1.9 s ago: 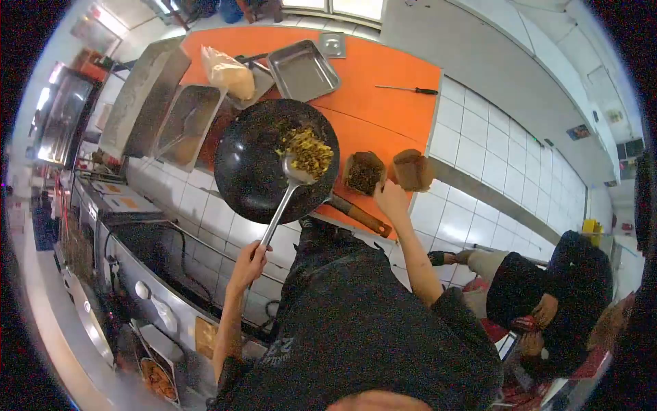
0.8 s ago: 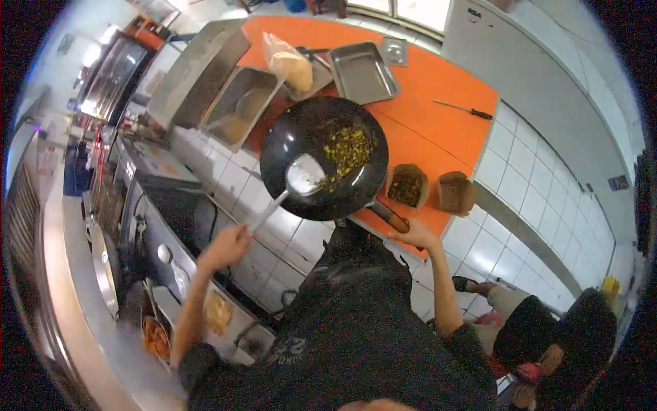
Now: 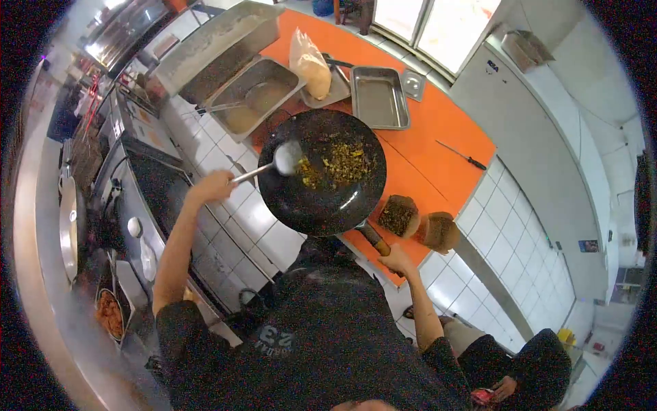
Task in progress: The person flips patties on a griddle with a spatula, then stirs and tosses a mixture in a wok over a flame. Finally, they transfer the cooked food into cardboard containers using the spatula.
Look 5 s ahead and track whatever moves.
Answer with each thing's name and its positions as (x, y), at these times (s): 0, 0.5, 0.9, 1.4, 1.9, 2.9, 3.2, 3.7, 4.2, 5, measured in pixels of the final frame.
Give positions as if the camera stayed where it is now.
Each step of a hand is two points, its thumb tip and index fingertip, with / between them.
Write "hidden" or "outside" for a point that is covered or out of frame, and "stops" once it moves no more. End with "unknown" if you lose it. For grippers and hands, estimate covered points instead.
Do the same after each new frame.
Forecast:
black wok with wooden handle: (322, 173) (315, 171) (316, 175) (319, 173) (319, 173) (334, 182) (334, 182) (326, 177) (323, 174) (322, 173)
long metal spatula: (261, 170) (306, 129) (325, 150) (234, 166) (298, 187) (360, 230) (364, 234) (331, 217) (254, 202) (305, 209)
left hand: (234, 184)/(232, 182) (275, 127)/(274, 122) (299, 135)/(312, 133) (205, 163)/(196, 169) (268, 195)/(270, 200) (317, 250)/(318, 241) (325, 259)/(327, 246) (297, 250)/(299, 245) (236, 203)/(232, 210) (295, 250)/(292, 245)
right hand: (379, 258)/(384, 257) (384, 253)/(387, 247) (384, 254)/(389, 252) (384, 257)/(388, 254) (380, 259)/(389, 259) (415, 231)/(419, 238) (409, 230)/(410, 235) (380, 255)/(385, 255) (361, 263)/(368, 268) (364, 261)/(374, 266)

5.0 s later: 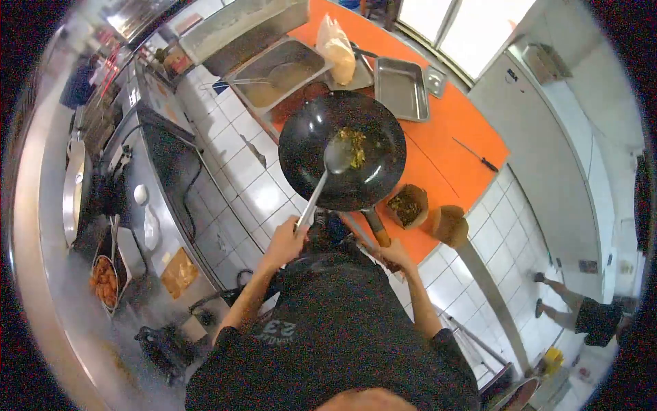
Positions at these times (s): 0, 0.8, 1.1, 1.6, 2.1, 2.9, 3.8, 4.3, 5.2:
black wok with wooden handle: (342, 151) (340, 151) (382, 173) (480, 201) (484, 207) (476, 202) (467, 189) (465, 192) (464, 185)
long metal spatula: (320, 186) (321, 162) (365, 193) (421, 239) (419, 235) (399, 249) (387, 248) (381, 250) (379, 242)
left hand: (306, 226)/(302, 222) (301, 197)/(308, 169) (339, 221)/(350, 194) (385, 257)/(406, 241) (376, 262)/(396, 244) (372, 280)/(385, 257) (349, 280)/(364, 259) (347, 280)/(359, 259) (342, 267)/(357, 249)
right hand: (372, 246)/(381, 252) (362, 270)/(368, 275) (383, 282)/(388, 290) (422, 287)/(425, 289) (429, 295)/(433, 294) (423, 290)/(427, 291) (427, 284)/(433, 284) stops

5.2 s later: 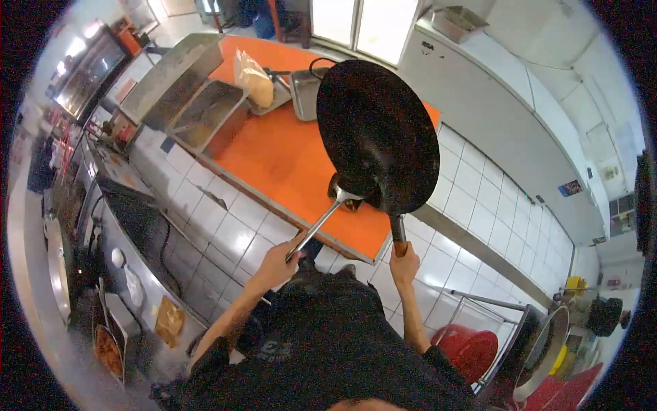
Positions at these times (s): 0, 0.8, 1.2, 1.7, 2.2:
black wok with wooden handle: (378, 138) (392, 132) (378, 134) (391, 121) (252, 126)
long metal spatula: (322, 220) (385, 201) (306, 211) (309, 220) (195, 242)
left hand: (297, 254)/(305, 233) (353, 238)/(357, 216) (272, 240)/(282, 220) (285, 261)/(289, 238) (243, 296)/(223, 280)
right hand: (396, 248)/(402, 248) (381, 244)/(386, 246) (388, 244)/(394, 245) (413, 235)/(417, 237) (330, 239)/(338, 236)

